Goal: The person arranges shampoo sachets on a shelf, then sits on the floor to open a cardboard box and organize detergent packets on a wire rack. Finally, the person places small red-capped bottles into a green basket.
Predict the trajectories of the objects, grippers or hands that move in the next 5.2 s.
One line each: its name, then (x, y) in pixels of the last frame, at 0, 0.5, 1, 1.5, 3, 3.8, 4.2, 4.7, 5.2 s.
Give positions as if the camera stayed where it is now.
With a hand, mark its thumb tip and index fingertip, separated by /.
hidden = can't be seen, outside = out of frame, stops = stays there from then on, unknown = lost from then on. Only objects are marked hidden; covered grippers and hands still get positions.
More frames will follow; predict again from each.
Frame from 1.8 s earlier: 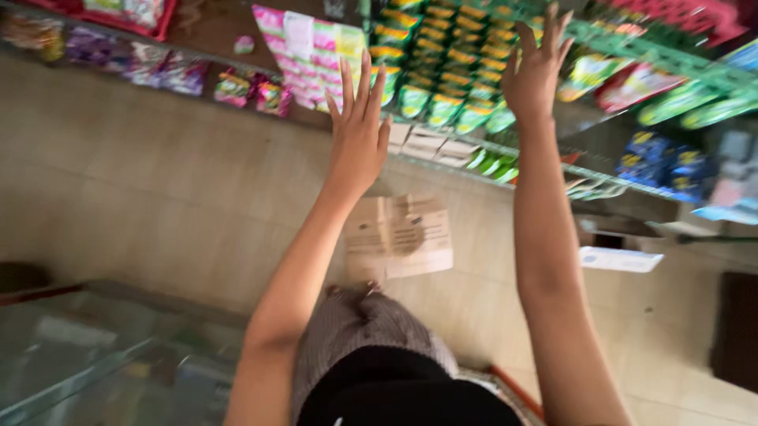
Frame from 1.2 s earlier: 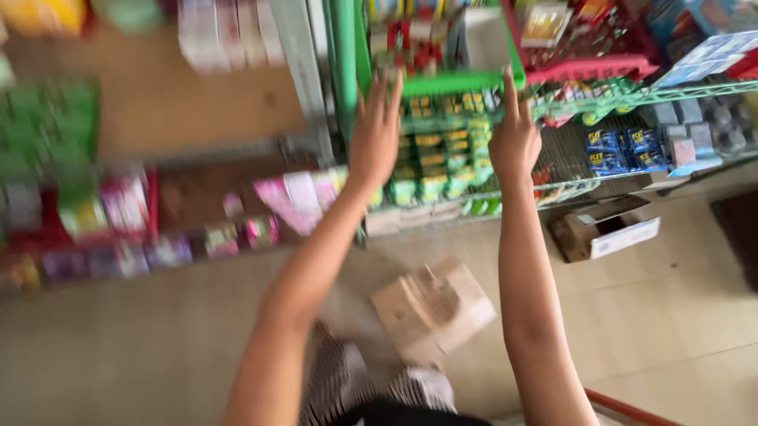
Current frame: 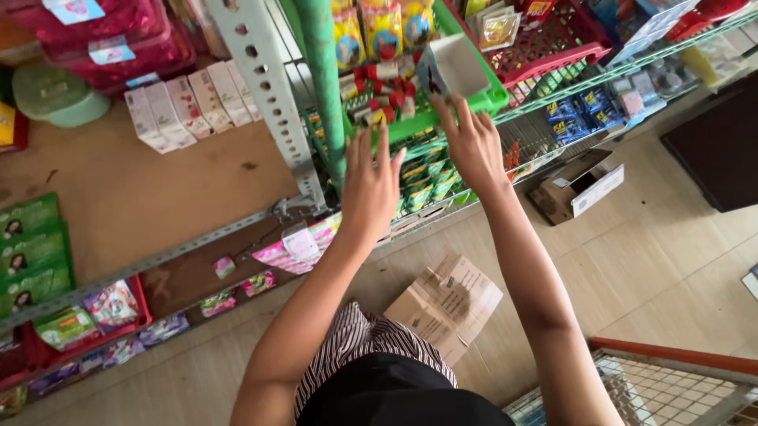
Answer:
green plastic basket: (409, 71) (434, 135) (447, 128) stops
small open carton: (454, 69) (454, 69) (454, 69) (531, 67) (540, 92) (518, 119) stops
left hand: (400, 157)/(382, 127) (413, 175)/(417, 156) (399, 160)/(401, 126) (427, 168)/(422, 126) (471, 151)/(478, 130) (429, 148)/(449, 136) (425, 146)/(436, 130) (422, 173)/(448, 148) (427, 160)/(448, 124)
right hand: (454, 128)/(440, 98) (492, 213)/(487, 191) (521, 179)/(531, 161) (527, 151)/(531, 139) (521, 147)/(524, 135) (482, 174)/(489, 158) (448, 188)/(458, 168) (464, 172)/(465, 162) (462, 178)/(460, 148)

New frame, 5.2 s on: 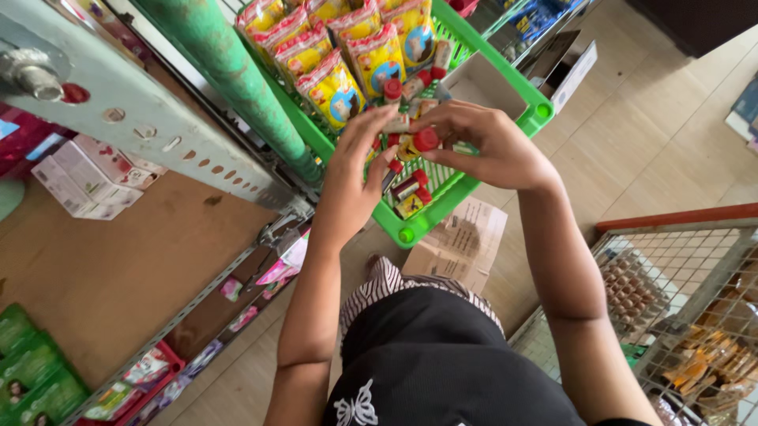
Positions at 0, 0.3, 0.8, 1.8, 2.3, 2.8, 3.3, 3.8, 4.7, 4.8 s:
red-capped bottle with yellow label: (417, 143) (432, 143) (487, 71) (472, 67) stops
red-capped bottle with yellow label: hidden hidden hidden (404, 135) (413, 125) (405, 122) (432, 147) (494, 73) (485, 76) (485, 76)
left hand: (384, 152)/(395, 107) (410, 159)/(415, 139) (415, 132)/(410, 112) (368, 122)/(381, 97) (376, 117)/(371, 94) (406, 139)/(396, 103) (421, 152)/(393, 85) (412, 134)/(411, 102) (368, 119)/(388, 102) (369, 118)/(390, 103)
right hand: (430, 160)/(417, 127) (450, 162)/(442, 125) (496, 74)/(505, 52) (418, 143)/(421, 120) (421, 145)/(432, 114) (406, 154)/(429, 113) (433, 148)/(419, 127) (492, 82)/(494, 59) (420, 186)/(414, 164) (422, 187)/(416, 167)

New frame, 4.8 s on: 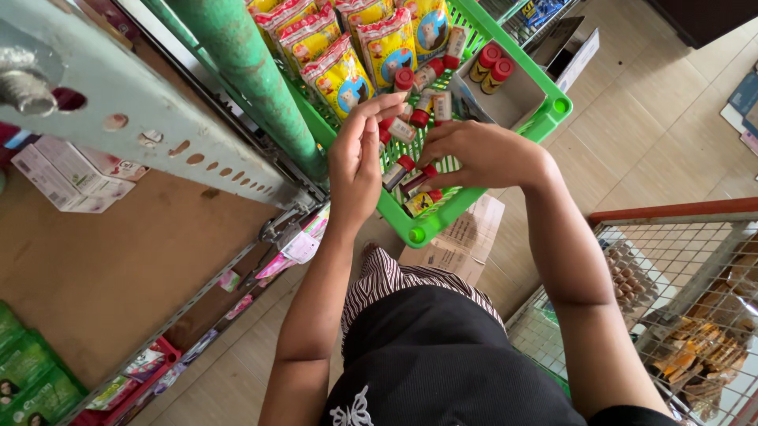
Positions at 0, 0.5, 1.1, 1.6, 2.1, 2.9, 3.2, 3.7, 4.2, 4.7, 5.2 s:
red-capped bottle with yellow label: (417, 181) (436, 147) (436, 143) (512, 86) (508, 92) hidden hidden (505, 88) stops
red-capped bottle with yellow label: hidden hidden hidden hidden (377, 147) (440, 121) (515, 87) (523, 100) stops
left hand: (373, 117)/(395, 100) (417, 138)/(416, 110) (426, 157)/(425, 123) (430, 151)/(415, 103) (369, 124)/(367, 83) (378, 123)/(390, 101) (394, 126)/(405, 107) (397, 128)/(412, 108) (393, 126)/(407, 108) (388, 126)/(405, 116) (397, 175)/(396, 148)
right hand: (426, 188)/(420, 167) (447, 164)/(442, 126) (453, 143)/(449, 125) (502, 84)/(516, 71) (498, 79)/(516, 60) (442, 135)/(444, 95) (521, 92)/(528, 63) (518, 103)/(535, 84) (515, 100)/(533, 78) (412, 205)/(420, 188) (417, 206)/(410, 189)

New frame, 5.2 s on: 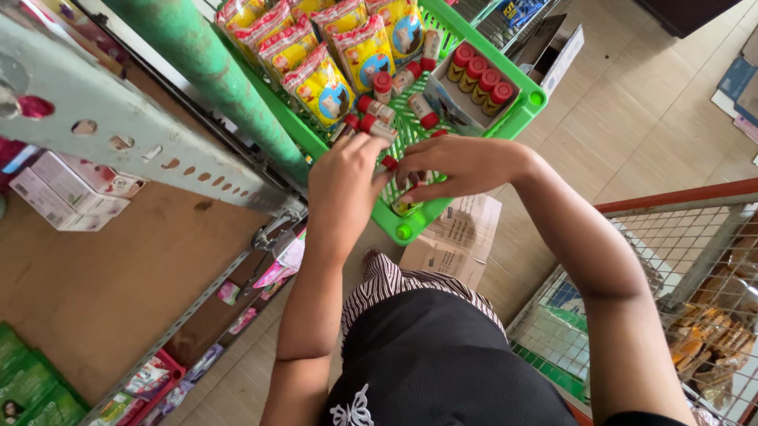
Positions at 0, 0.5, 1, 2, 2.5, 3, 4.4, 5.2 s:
red-capped bottle with yellow label: (409, 199) (467, 93) (468, 73) (457, 72) stops
red-capped bottle with yellow label: (386, 168) (401, 113) (400, 111) (417, 123) (469, 94) (469, 81) (465, 86) (465, 86)
red-capped bottle with yellow label: hidden hidden hidden hidden hidden hidden (368, 155) (465, 120)
left hand: (387, 175)/(384, 149) (406, 131)/(389, 94) (398, 117)/(386, 90) (409, 127)/(383, 75) (417, 126)/(397, 74) (399, 115)/(402, 90) (347, 138)/(354, 108) (410, 132)/(383, 102)
right hand: (408, 204)/(401, 189) (483, 85)/(480, 74) (470, 86)/(473, 60) (446, 96)/(446, 67) (476, 101)/(475, 79) (462, 89)/(467, 56) (379, 168)/(351, 138) (482, 132)/(478, 105)

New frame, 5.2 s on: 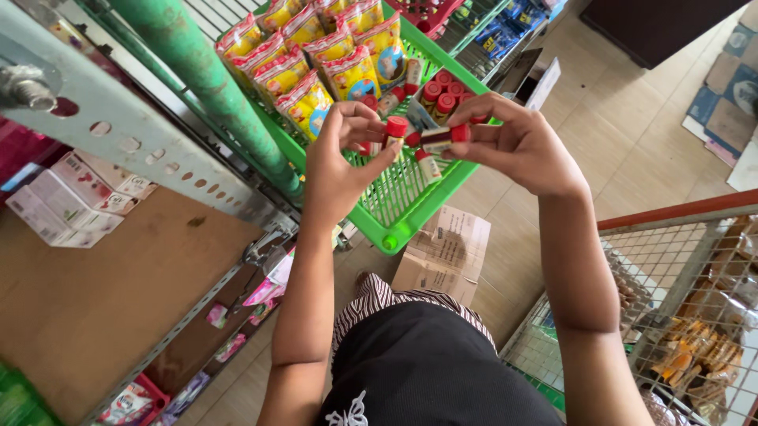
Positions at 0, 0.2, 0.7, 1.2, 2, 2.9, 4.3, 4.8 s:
red-capped bottle with yellow label: (445, 136) (459, 129) (460, 143) (459, 134) (464, 113) hidden (458, 115) hidden
red-capped bottle with yellow label: (394, 134) (412, 133) (421, 133) (414, 134) (403, 130) (463, 125) (472, 127) hidden
red-capped bottle with pale contents: (428, 166) (428, 166) (428, 166) (428, 166) (428, 166) (428, 166) (421, 168) (453, 133)
left hand: (395, 147)/(370, 121) (411, 139)/(390, 110) (435, 154)/(425, 113) (437, 153)/(414, 108) (422, 143)/(402, 105) (434, 148)/(399, 93) (376, 153)/(380, 127) (408, 143)/(422, 133)
right hand: (462, 147)/(457, 122) (471, 147)/(472, 125) (475, 156)/(469, 127) (480, 128)/(474, 114) (457, 122)/(462, 102) (468, 126)/(471, 103) (411, 175)/(419, 149) (459, 137)/(457, 103)

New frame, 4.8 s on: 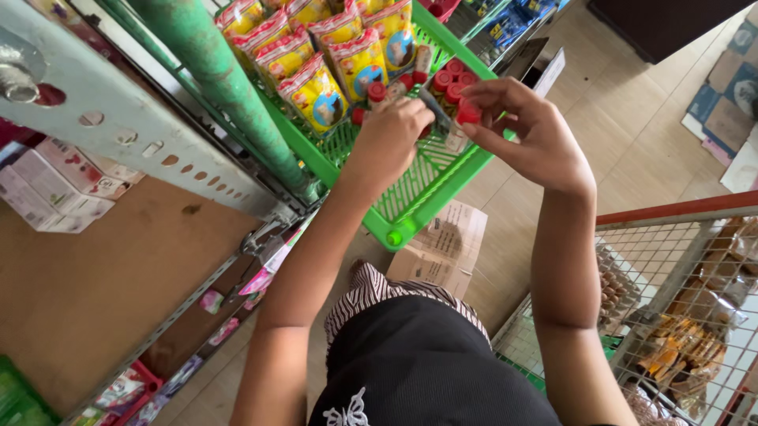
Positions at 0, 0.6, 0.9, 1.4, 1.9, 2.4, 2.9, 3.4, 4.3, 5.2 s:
red-capped bottle with pale contents: (462, 127) (479, 120) (470, 112) (447, 93) (439, 89) (434, 92) (428, 96) stops
red-capped bottle with pale contents: (420, 125) (417, 120) (409, 129) (408, 126) (410, 127) (416, 137) (455, 102) (447, 103) (444, 108) hidden
red-capped bottle with pale contents: hidden hidden hidden hidden hidden hidden (373, 146) (373, 146) (373, 146) (440, 146)
left hand: (412, 134)/(427, 124) (422, 123)/(417, 105) (409, 128)/(403, 110) (404, 126)/(401, 108) (407, 128)/(402, 106) (408, 133)/(392, 88) (362, 109)/(381, 92) (336, 109)/(359, 98) (322, 115)/(335, 96) (391, 169)/(390, 133)
right hand: (467, 131)/(467, 94) (491, 131)/(494, 96) (478, 126)/(474, 96) (443, 105)/(436, 78) (437, 102)/(436, 74) (423, 141)/(410, 109) (457, 105)/(460, 75) (444, 117)/(442, 90) (379, 164)/(369, 109) (449, 159)/(432, 123)

